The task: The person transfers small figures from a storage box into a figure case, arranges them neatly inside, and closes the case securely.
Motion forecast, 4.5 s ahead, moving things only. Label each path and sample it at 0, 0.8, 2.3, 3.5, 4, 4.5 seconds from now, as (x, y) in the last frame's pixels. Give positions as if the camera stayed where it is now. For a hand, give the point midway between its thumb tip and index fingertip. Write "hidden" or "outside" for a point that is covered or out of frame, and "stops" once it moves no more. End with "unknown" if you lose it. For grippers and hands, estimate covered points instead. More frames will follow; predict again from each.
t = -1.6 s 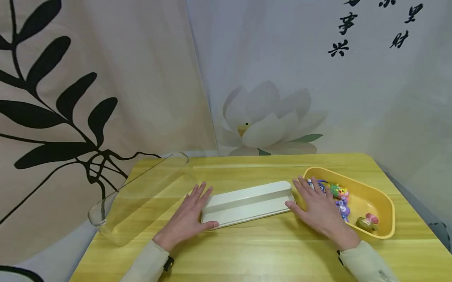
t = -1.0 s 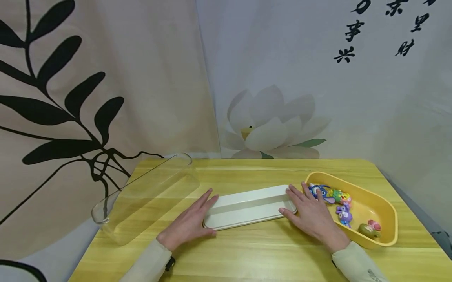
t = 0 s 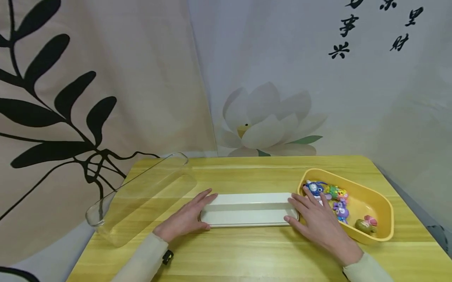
pink figure with yellow-green top: hidden (314, 202) (311, 199) (323, 193) (312, 193) (286, 194)
right hand: (282, 208) (326, 187) (301, 198) (316, 191) (304, 190) (281, 190)

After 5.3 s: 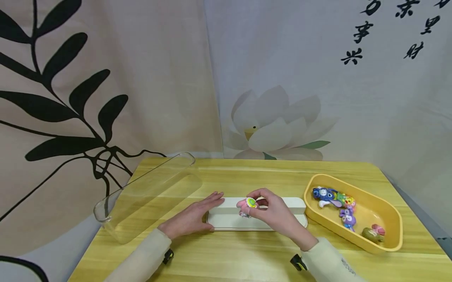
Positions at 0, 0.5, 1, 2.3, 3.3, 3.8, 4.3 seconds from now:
pink figure with yellow-green top: (247, 207) (229, 214) (223, 216) stops
right hand: (241, 204) (222, 211) (216, 215) (240, 203) (312, 191) (346, 191) (350, 198)

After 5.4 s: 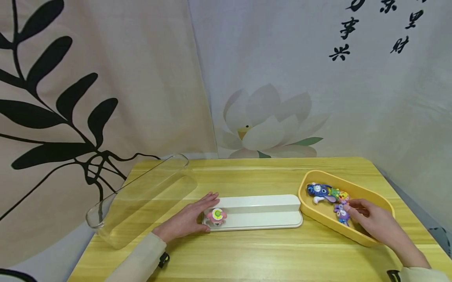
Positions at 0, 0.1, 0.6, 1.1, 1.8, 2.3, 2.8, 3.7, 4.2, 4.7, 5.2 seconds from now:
purple rabbit figure: (342, 215) (342, 214) (338, 210) (339, 211) (338, 197) (306, 195) (282, 195) (251, 207) (242, 211) (238, 214) (236, 215)
right hand: (343, 205) (342, 205) (332, 208) (334, 210) (335, 196) (303, 194) (281, 192) (246, 203) (236, 210) (231, 212) (230, 212)

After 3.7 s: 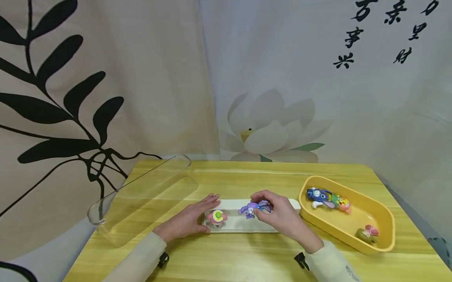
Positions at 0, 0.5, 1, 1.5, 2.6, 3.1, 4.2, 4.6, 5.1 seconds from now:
purple rabbit figure: (252, 209) (243, 214) (238, 216) stops
right hand: (247, 205) (237, 212) (232, 214) (230, 214) (262, 196) (298, 188) (328, 180) (318, 185) (310, 194)

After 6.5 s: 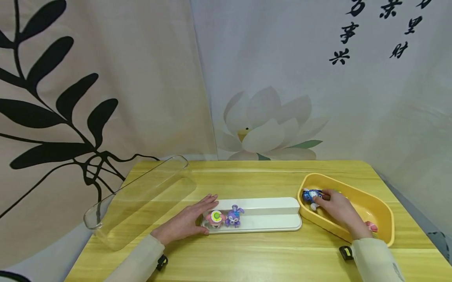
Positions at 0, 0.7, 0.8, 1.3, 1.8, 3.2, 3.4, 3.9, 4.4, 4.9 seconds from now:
blue Stitch figure: (314, 197) (314, 194) (315, 193) (318, 188) (308, 189) (268, 208) (263, 211) (258, 216) stops
right hand: (314, 194) (311, 194) (312, 194) (316, 190) (307, 189) (265, 209) (260, 212) (256, 216) (253, 217) (252, 218)

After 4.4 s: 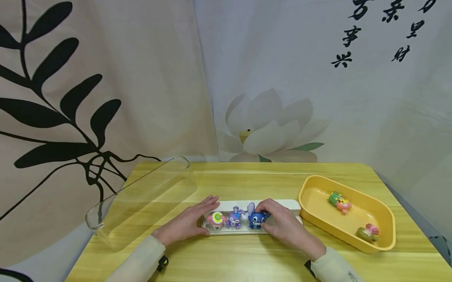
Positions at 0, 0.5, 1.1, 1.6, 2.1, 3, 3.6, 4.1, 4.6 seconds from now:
right hand: (255, 219) (254, 219) (252, 218) (252, 218) (254, 218) (274, 202) (311, 195) (334, 195) (342, 195)

